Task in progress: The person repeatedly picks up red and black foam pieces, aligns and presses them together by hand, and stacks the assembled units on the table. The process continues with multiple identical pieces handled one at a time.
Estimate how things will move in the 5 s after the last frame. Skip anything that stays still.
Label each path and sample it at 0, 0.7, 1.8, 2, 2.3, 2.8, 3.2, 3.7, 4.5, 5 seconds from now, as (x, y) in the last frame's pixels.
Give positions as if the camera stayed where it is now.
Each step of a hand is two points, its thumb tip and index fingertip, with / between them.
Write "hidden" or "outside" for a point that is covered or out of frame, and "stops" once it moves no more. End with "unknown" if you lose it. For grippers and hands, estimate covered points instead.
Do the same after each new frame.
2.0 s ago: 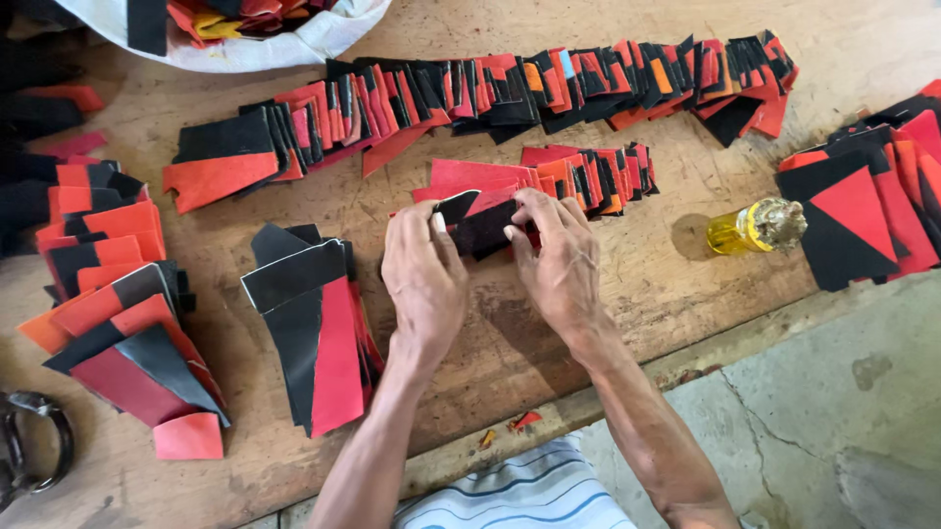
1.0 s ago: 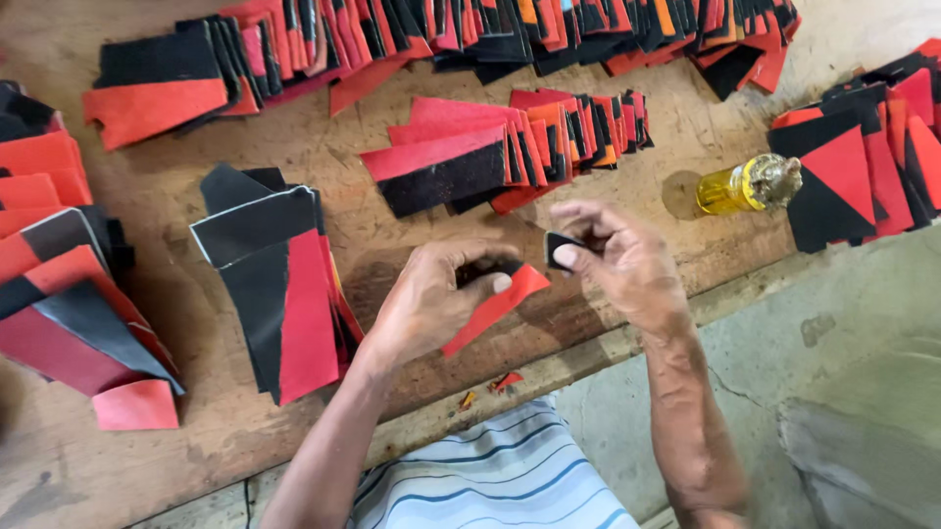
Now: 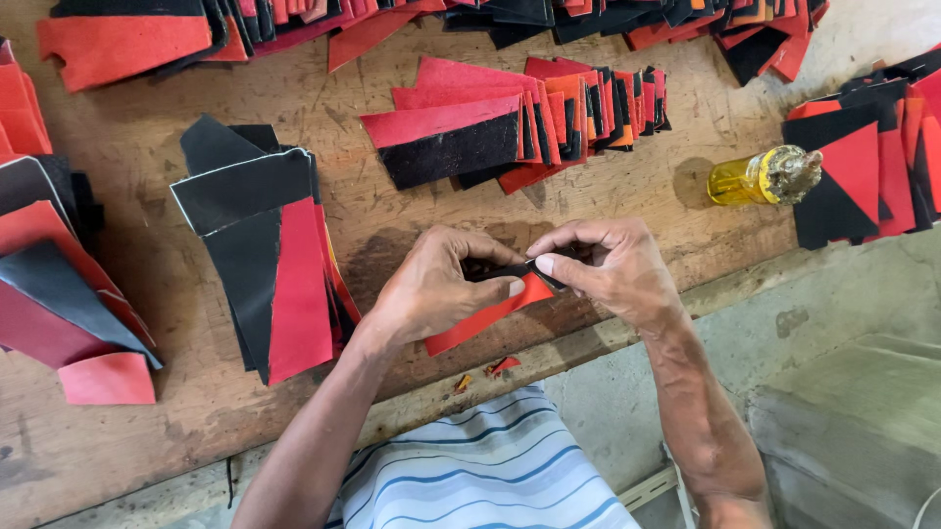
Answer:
small black foam piece: (547, 272) (557, 265) (554, 274) (557, 273) (555, 271) (558, 265) (572, 249) (557, 272) stops
right hand: (545, 263)/(535, 250) (541, 270)/(532, 254) (546, 257)/(538, 258) (548, 257)/(539, 255) (553, 260)/(549, 248) (552, 257)/(550, 245) (567, 240)/(566, 234) (546, 266)/(548, 254) (541, 264)/(542, 252) (542, 262)/(540, 256)

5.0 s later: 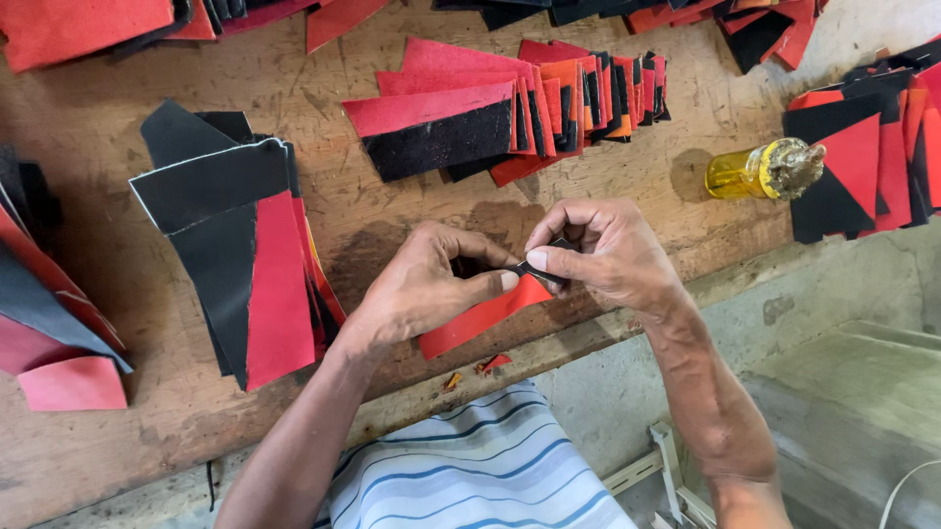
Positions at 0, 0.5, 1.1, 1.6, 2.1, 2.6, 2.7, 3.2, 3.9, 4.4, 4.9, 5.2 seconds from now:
red and black foam strip: (484, 309) (481, 314) (481, 310) (478, 307) (482, 280) (555, 279) (553, 279) (546, 278) (556, 272) (550, 277) stops
small black foam piece: (547, 267) (542, 273) (546, 264) (544, 263) (541, 216) (505, 208) (501, 214) (494, 223) (500, 232) (498, 238) stops
left hand: (508, 283)/(515, 268) (506, 285)/(515, 275) (507, 280)/(514, 269) (507, 273)/(511, 263) (505, 229)/(508, 228) (504, 231)/(503, 190) (510, 237)/(509, 204) (499, 230)/(502, 218) (506, 236)/(493, 208) (504, 241)/(500, 217) (503, 241)/(499, 217) (505, 246)/(504, 227)
right hand: (536, 256)/(534, 250) (533, 256)/(529, 253) (531, 258)/(528, 249) (530, 257)/(529, 248) (523, 268)/(538, 197) (542, 251)/(538, 221) (537, 251)/(536, 225) (534, 251)/(530, 236) stops

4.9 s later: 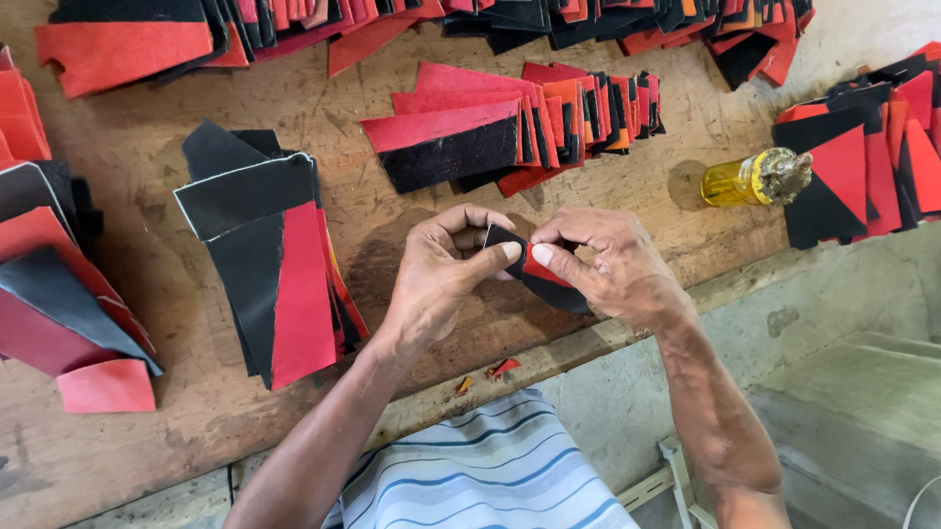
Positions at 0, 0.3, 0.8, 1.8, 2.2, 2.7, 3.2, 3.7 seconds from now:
left hand: (512, 249)/(509, 227) (515, 254)/(513, 236) (520, 263)/(526, 250) (520, 264)/(511, 225) (520, 263)/(510, 228) (518, 251)/(525, 238) (527, 253)/(533, 243) (520, 261)/(524, 228)
right hand: (537, 256)/(537, 246) (536, 259)/(537, 248) (536, 270)/(542, 258) (535, 269)/(546, 267) (535, 274)/(543, 268) (542, 259)/(548, 261) stops

